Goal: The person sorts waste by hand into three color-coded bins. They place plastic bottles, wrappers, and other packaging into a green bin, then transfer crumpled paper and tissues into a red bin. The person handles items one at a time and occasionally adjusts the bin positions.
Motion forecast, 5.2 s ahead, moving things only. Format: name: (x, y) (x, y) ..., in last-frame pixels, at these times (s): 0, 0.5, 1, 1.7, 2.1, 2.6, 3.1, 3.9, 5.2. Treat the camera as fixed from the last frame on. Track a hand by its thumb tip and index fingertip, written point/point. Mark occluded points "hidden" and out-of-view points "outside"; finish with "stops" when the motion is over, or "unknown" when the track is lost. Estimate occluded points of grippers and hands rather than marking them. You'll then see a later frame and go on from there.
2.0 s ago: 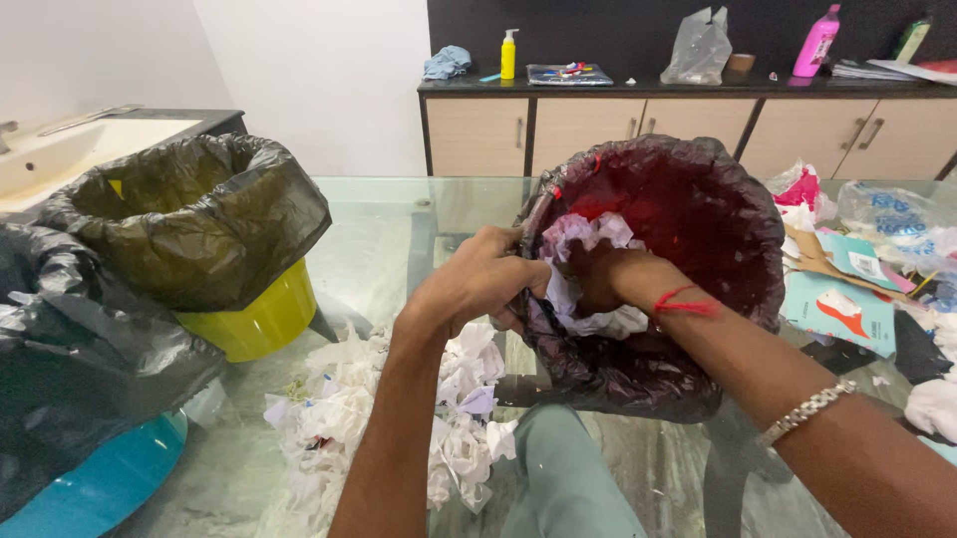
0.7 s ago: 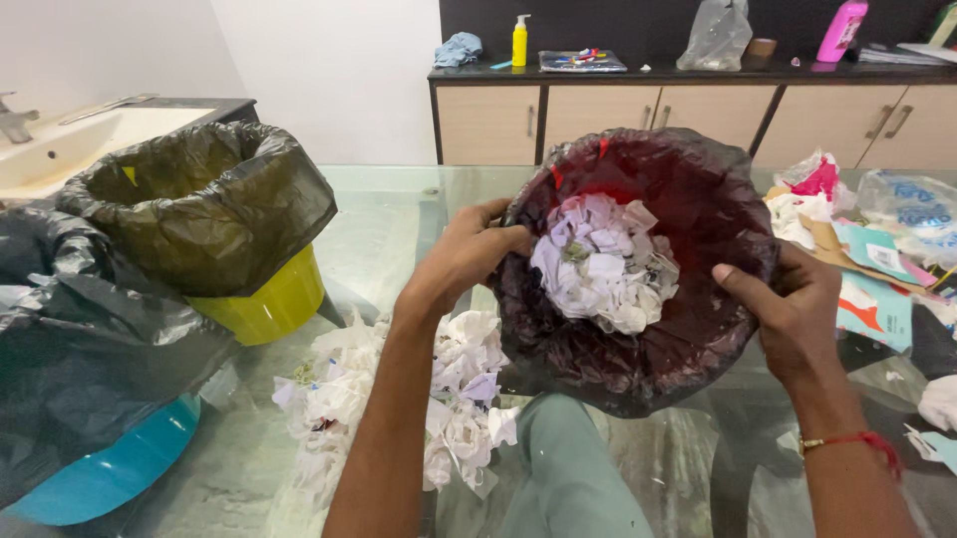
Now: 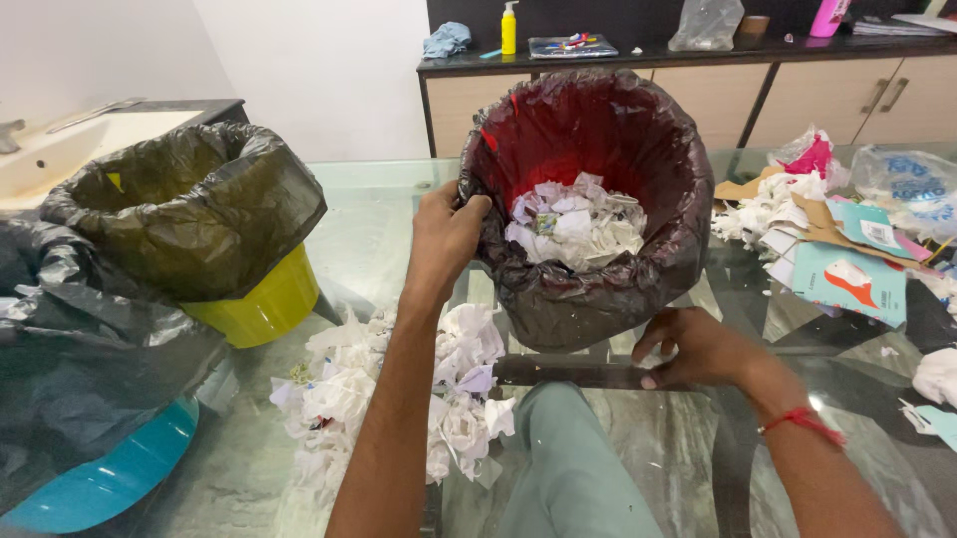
red bin with black liner: (586, 209) (598, 209) (600, 213) (649, 243) (642, 247) (653, 241) (655, 256) stops
blue-green printed paper scrap: hidden hidden hidden (397, 356) (420, 345) (463, 326) (536, 292) stops
left hand: (481, 199)/(483, 205) (493, 203)/(494, 201) (496, 204)/(498, 204) (462, 258)/(434, 223) (424, 356)/(396, 322) (423, 342)/(413, 320) (547, 288)/(537, 253) (451, 329)/(448, 286) (593, 277)/(602, 230)
right hand: (651, 376)/(640, 358) (759, 211)/(785, 201) (687, 162)/(696, 146) (739, 184)/(756, 193) (728, 191)/(746, 199) (741, 185)/(766, 194) (730, 189)/(753, 203) (733, 186)/(750, 198) (724, 188)/(745, 204)

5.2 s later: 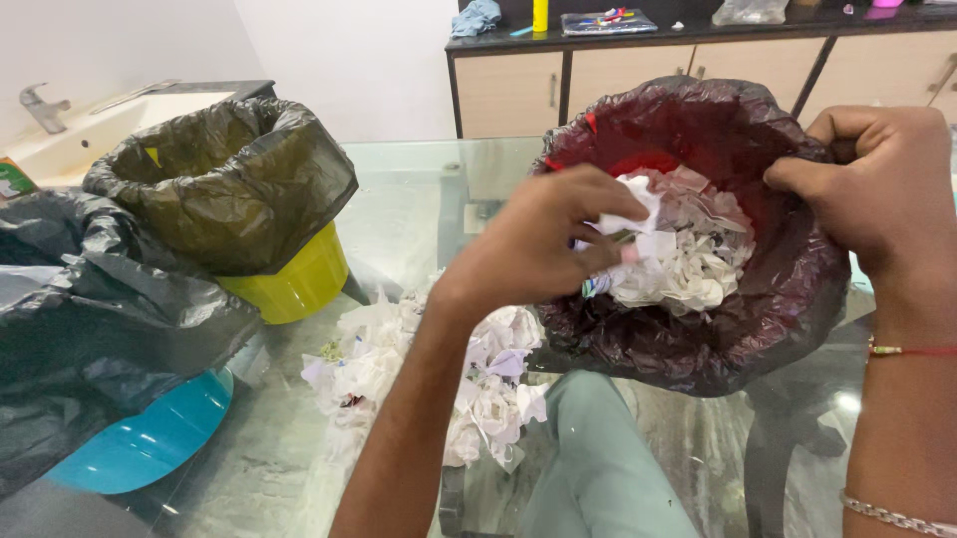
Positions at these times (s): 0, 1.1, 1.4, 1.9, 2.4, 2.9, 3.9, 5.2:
red bin with black liner: (691, 236) (661, 210) (661, 210) (661, 211) (661, 226) (656, 217) (661, 219) (653, 230)
crumpled white tissue: hidden (455, 311) (459, 292) (497, 221) (640, 277) (651, 276) (651, 276) hidden
thin white tissue piece: hidden hidden hidden hidden hidden (501, 325) (484, 291) (641, 257)
left hand: (629, 260)/(640, 210) (463, 307)/(450, 272) (452, 263)/(453, 258) (475, 200)/(475, 193) (621, 292)/(644, 234) (489, 309)/(483, 289) (439, 260)/(480, 260) (637, 276)/(664, 214)
right hand: (773, 168)/(796, 185) (758, 174)/(783, 193) (761, 177)/(785, 194) (755, 175)/(775, 191) (749, 190)/(792, 197) (750, 184)/(775, 197) (753, 185)/(776, 199) (751, 186)/(797, 199)

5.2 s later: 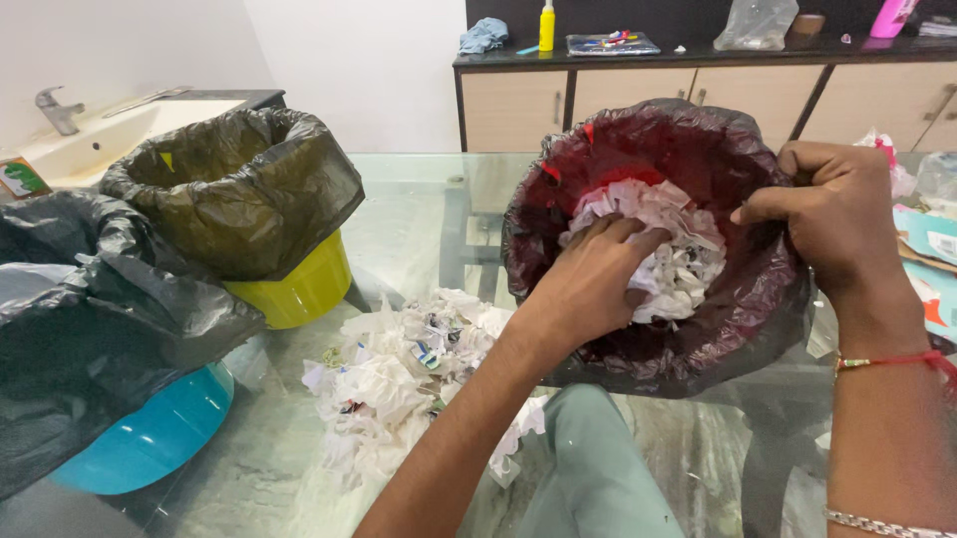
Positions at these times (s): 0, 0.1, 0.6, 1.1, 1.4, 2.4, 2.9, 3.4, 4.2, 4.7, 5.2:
red bin with black liner: (658, 247) (660, 246) (649, 254) (659, 242) (666, 236) (667, 235) (665, 237) (657, 238) (670, 234) (677, 226) (685, 225)
thin white tissue piece: (646, 272) (647, 270) (605, 260) (624, 259) (624, 259) (624, 259) (624, 259) hidden hidden hidden hidden
long white tissue strip: hidden hidden hidden hidden (434, 319) (436, 315) (476, 257) (634, 226) (650, 264) stops
crumpled white tissue: hidden hidden hidden hidden hidden hidden hidden hidden hidden (510, 330) (500, 267)
left hand: (642, 291)/(668, 231) (643, 292)/(659, 236) (626, 329)/(621, 317) (466, 330)/(458, 294) (410, 350)/(401, 306) (418, 292)/(433, 290) (479, 233)/(474, 210) (639, 220)/(641, 185) (570, 270)/(569, 266) (523, 315)/(519, 299) (501, 252)/(493, 226)
right hand: (754, 206)/(799, 220) (757, 205)/(800, 221) (739, 213)/(785, 217) (755, 200)/(797, 220) (764, 200)/(788, 211) (766, 207)/(786, 216) (764, 200)/(791, 214) (751, 200)/(793, 218) (763, 191)/(804, 211) (776, 201)/(799, 210) (787, 193)/(809, 205)

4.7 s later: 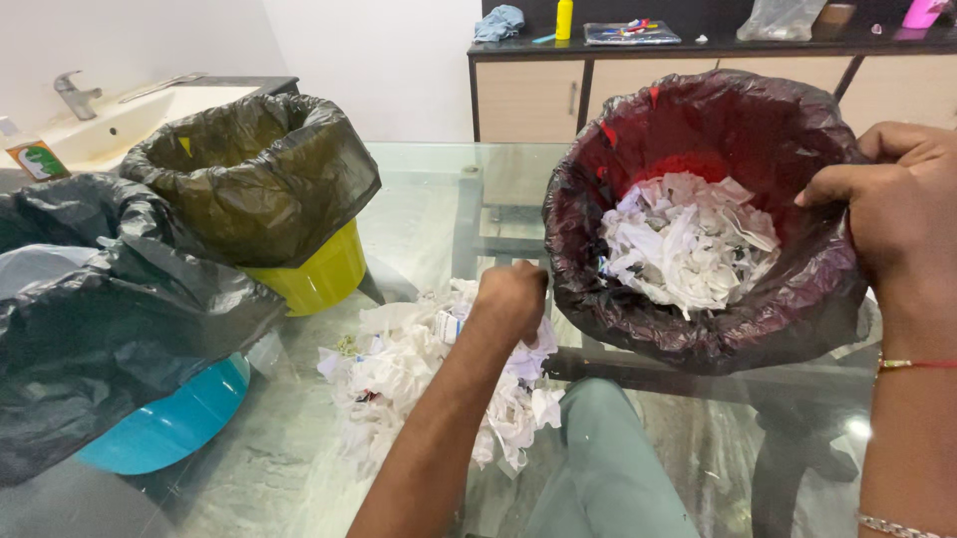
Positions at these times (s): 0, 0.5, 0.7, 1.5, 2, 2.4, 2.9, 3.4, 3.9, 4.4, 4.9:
red bin with black liner: (706, 221) (716, 221) (715, 220) (702, 240) (688, 257) (706, 258) (717, 238) (719, 249) (719, 251) (721, 249) (728, 252)
crumpled white tissue: (526, 321) (523, 257) (508, 248) (662, 236) (649, 251) (648, 258) (648, 258) (648, 258) hidden hidden hidden
small white tissue wad: hidden hidden hidden hidden hidden hidden (412, 327) (430, 272) (648, 260) (674, 267) (674, 267)
blue-striped printed paper: (452, 324) (452, 324) (452, 324) (452, 324) (452, 324) (452, 324) (452, 324) (452, 324) (452, 324) (452, 324) (471, 308)
left hand: (540, 306)/(537, 290) (525, 242)/(516, 215) (503, 225)/(505, 208) (646, 270)/(649, 255) (665, 284)/(627, 270) (535, 269)/(516, 251) (425, 332)/(403, 303) (434, 274)/(430, 269) (620, 280)/(648, 210) (486, 293)/(468, 261) (447, 317)/(457, 299)
right hand: (814, 197)/(838, 207) (827, 190)/(850, 203) (830, 191)/(867, 209) (818, 193)/(865, 205) (799, 204)/(846, 213) (812, 213)/(832, 207) (818, 215)/(829, 205) (822, 209)/(838, 194) (809, 198)/(826, 202) (833, 208)/(859, 197) (837, 208)/(833, 198)

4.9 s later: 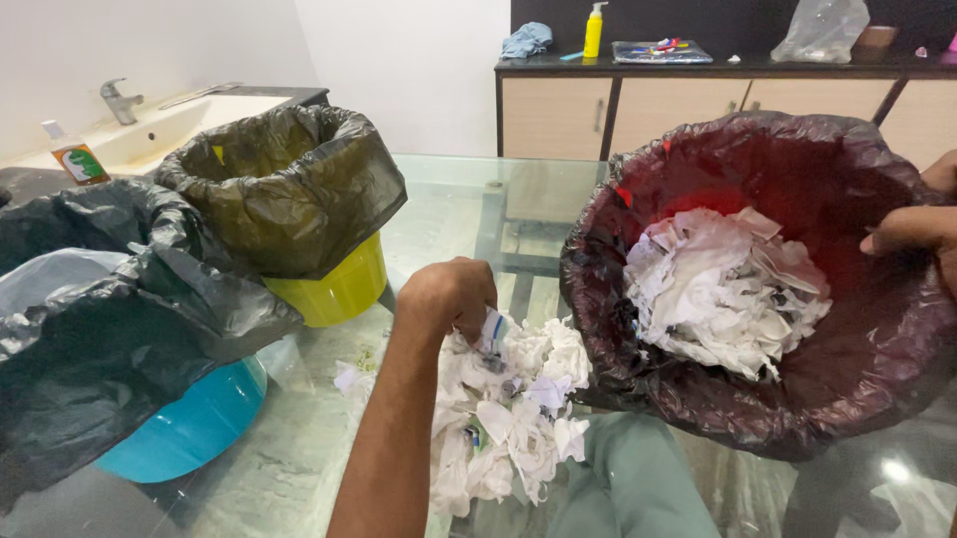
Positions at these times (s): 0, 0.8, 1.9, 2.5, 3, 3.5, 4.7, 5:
red bin with black liner: (757, 284) (761, 286) (768, 267) (768, 265) (770, 233) (743, 238) (690, 274) (770, 299)
blue-striped printed paper: (490, 332) (497, 356) (535, 247) (677, 282) (673, 289) (673, 289) hidden hidden
large white tissue: hidden hidden hidden hidden hidden (448, 356) (486, 337) (515, 307)
left hand: (467, 341)/(477, 322) (477, 354)/(467, 305) (532, 258)/(541, 236) (667, 283)/(706, 224) (617, 240)/(622, 205) (451, 362)/(449, 302) (475, 301)/(492, 287) (502, 267)/(506, 248)
right hand: (874, 244)/(870, 234) (875, 246)/(858, 252) (871, 234)/(893, 228) (860, 230)/(875, 237) (872, 219)/(889, 227) (845, 228)/(855, 227) (786, 297)/(818, 245) (797, 275)/(825, 209)

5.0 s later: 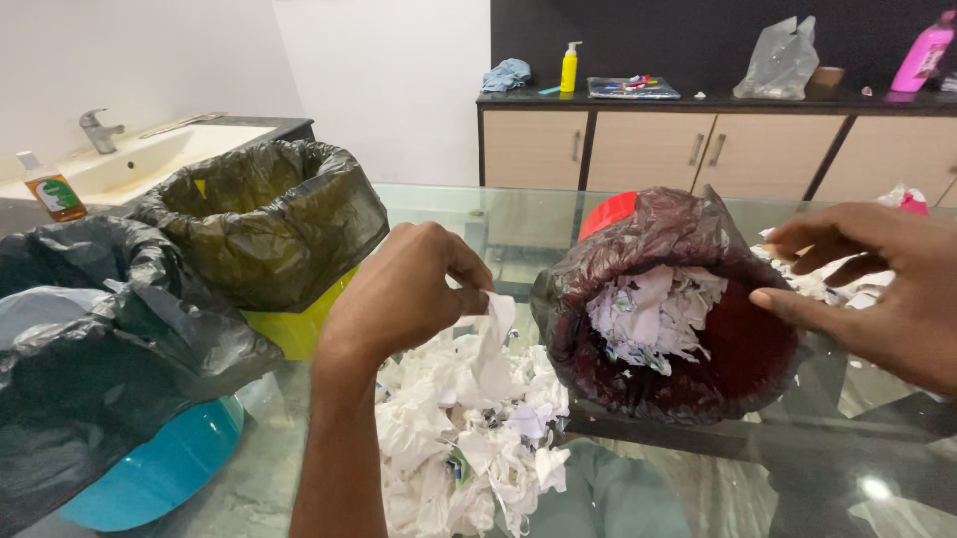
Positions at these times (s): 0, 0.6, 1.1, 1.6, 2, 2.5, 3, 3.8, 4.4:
red bin with black liner: (668, 305) (668, 305) (668, 305) (668, 305) (668, 305) (668, 305) (698, 314) (720, 328) (702, 327)
large white tissue: (489, 347) (660, 303) (785, 366) (732, 346) (687, 340) stops
tiny white paper scrap: hidden (692, 451) (692, 451) (692, 451) (681, 452) (667, 454) (653, 455) (658, 425) hidden
left hand: (479, 303)/(482, 284) (632, 302)/(642, 281) (636, 414)/(629, 354) (632, 492)/(628, 443) (651, 473)/(659, 465) (648, 484)/(676, 483) (636, 453)/(654, 440) (648, 432)/(641, 403) (611, 441)/(649, 401)
right hand: (760, 304)/(782, 241) (658, 318)/(641, 282) (762, 334)/(759, 329) (747, 379)/(722, 318) (746, 455)/(730, 429) outside/(717, 514) (693, 461)/(683, 432) (662, 442)/(652, 420) (688, 394)/(692, 361)

